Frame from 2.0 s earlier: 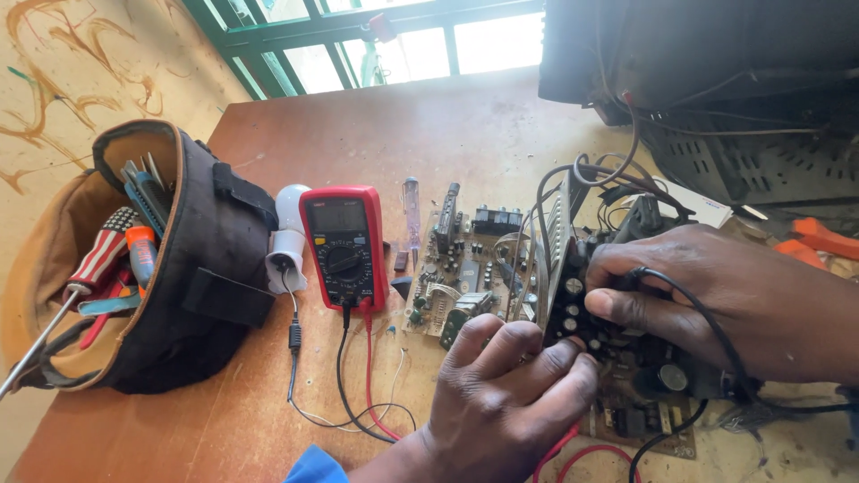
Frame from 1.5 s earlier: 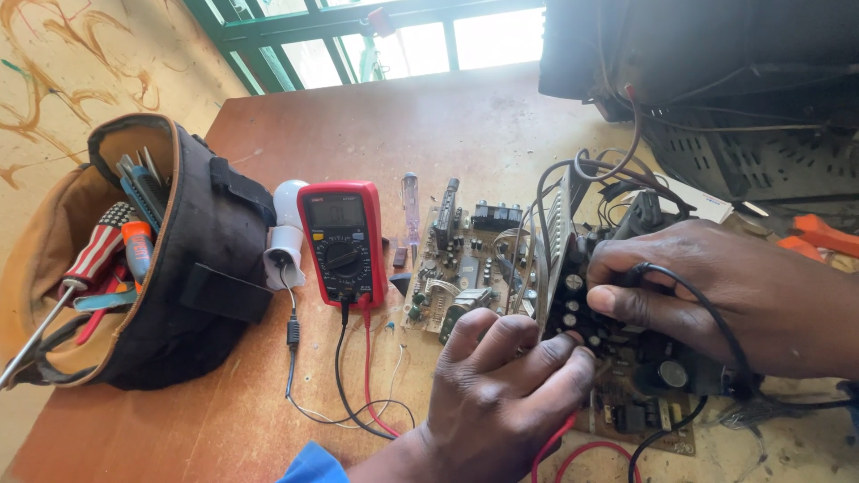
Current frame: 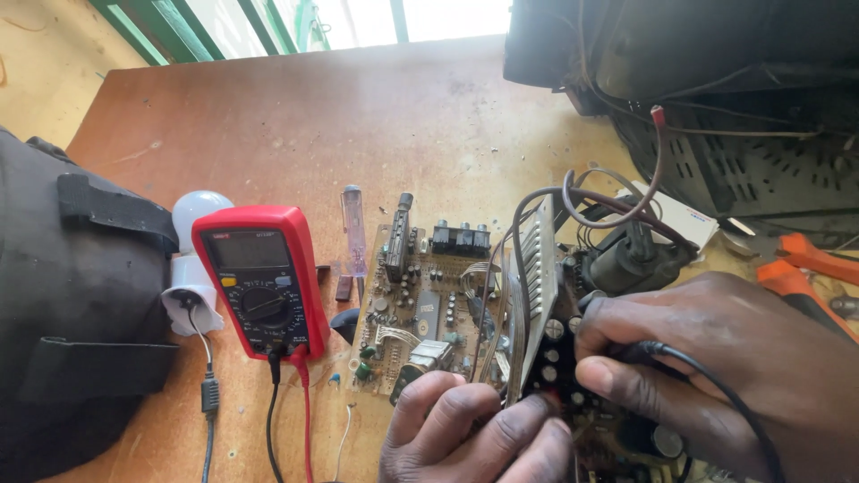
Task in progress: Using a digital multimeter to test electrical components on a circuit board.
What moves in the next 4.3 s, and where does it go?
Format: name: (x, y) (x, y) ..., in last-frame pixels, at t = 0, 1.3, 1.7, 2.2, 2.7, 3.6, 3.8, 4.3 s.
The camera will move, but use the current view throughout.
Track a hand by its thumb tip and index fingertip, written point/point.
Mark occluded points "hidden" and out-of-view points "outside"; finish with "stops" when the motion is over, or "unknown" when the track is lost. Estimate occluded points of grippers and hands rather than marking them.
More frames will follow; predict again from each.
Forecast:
red multimeter probe: (550, 413) (551, 409) (549, 406) (548, 401) (541, 446) (533, 464) (531, 461) (535, 454)
black multimeter probe: (625, 353) (638, 360) (642, 361) (635, 363) (630, 351) (619, 328) (616, 328) (609, 331)
left hand: (558, 421)/(559, 425) (531, 433)/(538, 437) (549, 430)/(544, 430) (550, 403)/(555, 423) (558, 417)/(559, 423) (549, 452)/(553, 450) (554, 445)/(546, 456) (570, 451)/(553, 452)
right hand: (574, 367)/(605, 394) (592, 369)/(598, 384) (589, 373)/(598, 388) (582, 376)/(599, 389) (578, 370)/(608, 394) (567, 356)/(607, 383) (571, 365)/(605, 375) (563, 370)/(623, 371)

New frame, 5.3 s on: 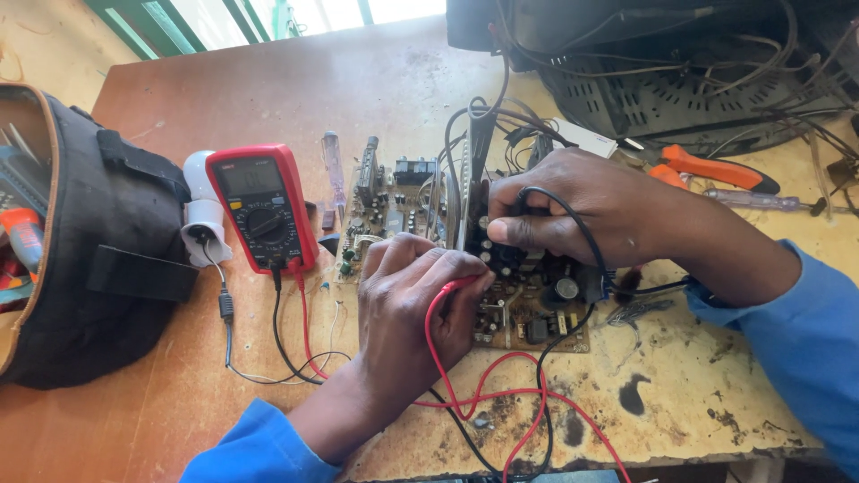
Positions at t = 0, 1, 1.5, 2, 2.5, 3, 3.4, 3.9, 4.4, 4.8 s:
red multimeter probe: (467, 280) (467, 287) (480, 286) (497, 294) (501, 290) (502, 302) (500, 292) (503, 286) (508, 293) (504, 298)
black multimeter probe: (518, 204) (540, 183) (530, 197) (518, 209) (518, 205) stops
left hand: (486, 269)/(479, 281) (483, 281)/(480, 283) (480, 279)/(494, 274) (503, 295)/(506, 280) (508, 299)/(510, 281) (507, 297)/(507, 279) (514, 300)/(509, 283) (518, 298)/(511, 283) (511, 281)/(510, 279) (509, 278)/(507, 274)
right hand: (488, 232)/(534, 236) (504, 210)/(526, 222) (500, 218)/(519, 226) (497, 227)/(527, 229) (493, 225)/(526, 227) (492, 223)/(526, 228) (492, 221)/(523, 227) (495, 223)/(526, 225) (493, 222)/(520, 224) (493, 221)/(527, 224)

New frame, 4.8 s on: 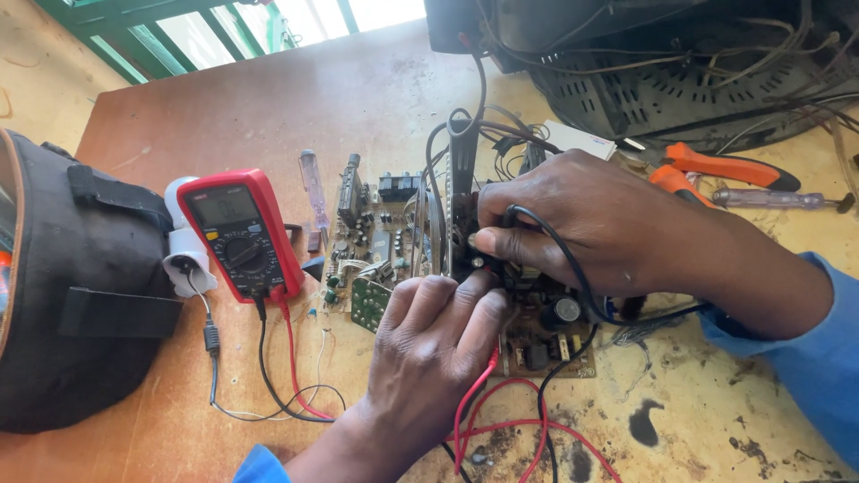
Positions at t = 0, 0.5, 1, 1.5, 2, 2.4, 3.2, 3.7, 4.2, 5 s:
red multimeter probe: (494, 329) (490, 330) (546, 386) (503, 383) (378, 309) (338, 286) (391, 225) (391, 227) (392, 225) (401, 238)
black multimeter probe: (506, 219) (506, 219) (524, 150) (481, 137) (465, 125) (448, 135) (464, 192) (461, 197) (454, 202) (465, 206)
large brown circuit board: (458, 263) (458, 263) (458, 263) (445, 241) (427, 219) (429, 223) stops
small green circuit board: (372, 303) (372, 303) (372, 303) (401, 287) (368, 246) (370, 254) hidden hidden hidden hidden
left hand: (498, 308)/(496, 302) (495, 303)/(495, 292) (553, 440)/(553, 425) (498, 451)/(515, 419) (386, 306)/(387, 313) (348, 275)/(353, 282) (397, 231)/(401, 224) (395, 231)/(400, 222) (393, 231)/(399, 225) (408, 235)/(411, 236)
right hand: (480, 242)/(519, 243) (480, 240)/(509, 241) (497, 166)/(536, 200) (459, 145)/(524, 170) (445, 125)/(504, 163) (430, 133)/(492, 166) (439, 196)/(450, 189) (440, 202)/(457, 203) (453, 192)/(466, 186) (476, 234)/(500, 214)

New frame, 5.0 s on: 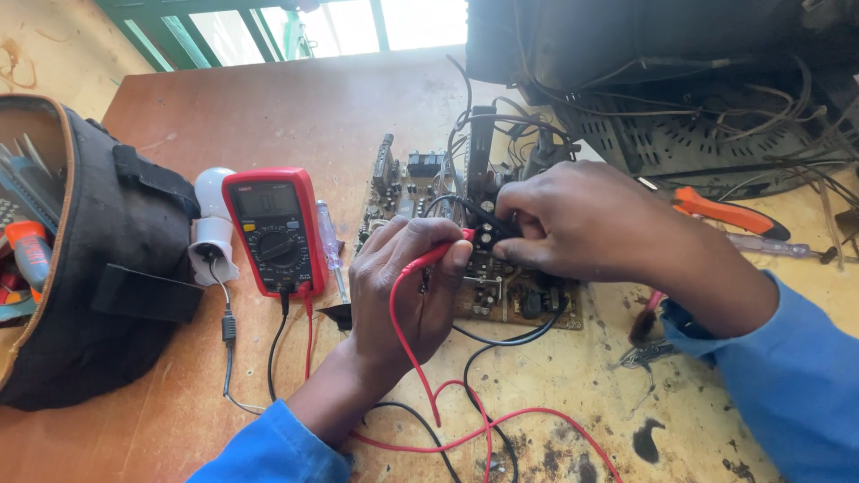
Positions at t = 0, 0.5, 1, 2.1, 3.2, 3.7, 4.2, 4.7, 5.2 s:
red multimeter probe: (450, 246) (437, 251) (447, 252) (458, 255) (463, 260) stops
black multimeter probe: (494, 223) (503, 193) (509, 212) (482, 243) (497, 246) stops
left hand: (460, 243)/(457, 245) (450, 242)/(445, 252) (467, 243)/(461, 252) (474, 254)/(474, 246) (480, 255)/(475, 249) (486, 256)/(478, 246) stops
right hand: (502, 250)/(526, 234) (490, 223)/(515, 223) (496, 251)/(493, 236) (490, 260)/(483, 253) (490, 263)/(496, 259) (495, 263)/(512, 261) (494, 263)/(510, 260) (497, 263)/(511, 260) (502, 254)/(487, 257)

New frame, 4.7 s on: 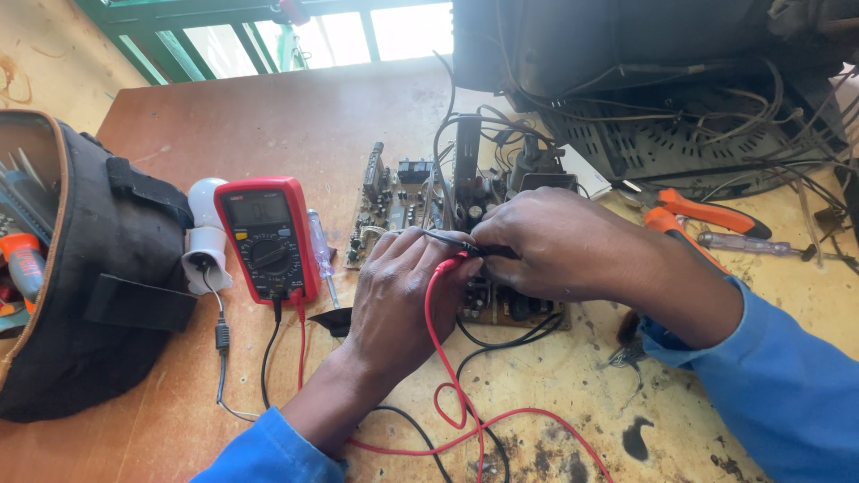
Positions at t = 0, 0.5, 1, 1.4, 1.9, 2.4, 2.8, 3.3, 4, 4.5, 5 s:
black multimeter probe: (489, 250) (489, 250) (489, 250) (487, 250) (487, 251) (485, 252) (485, 252) (483, 251) (481, 247) (465, 246) (467, 247)
right hand: (486, 266)/(500, 263) (490, 258)/(476, 261) (490, 259)/(476, 262) (489, 259)/(476, 261) (490, 260)/(478, 263) (491, 260)/(484, 263) (488, 261)/(486, 264) (487, 256)/(486, 262) (485, 258)/(501, 265) (483, 262)/(494, 269) (486, 262)/(483, 242)

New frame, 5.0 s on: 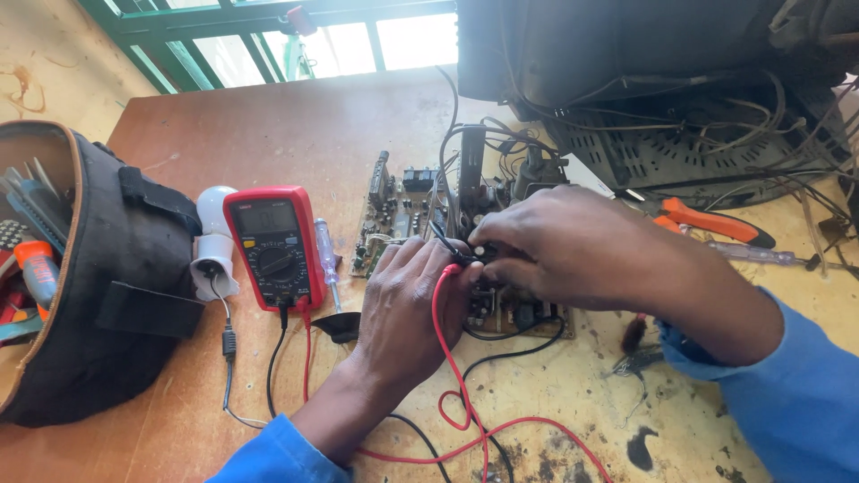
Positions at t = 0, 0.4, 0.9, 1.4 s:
right hand: (488, 270)/(485, 250) (496, 281)/(488, 258) (552, 260)/(539, 238) (552, 258)/(536, 234)

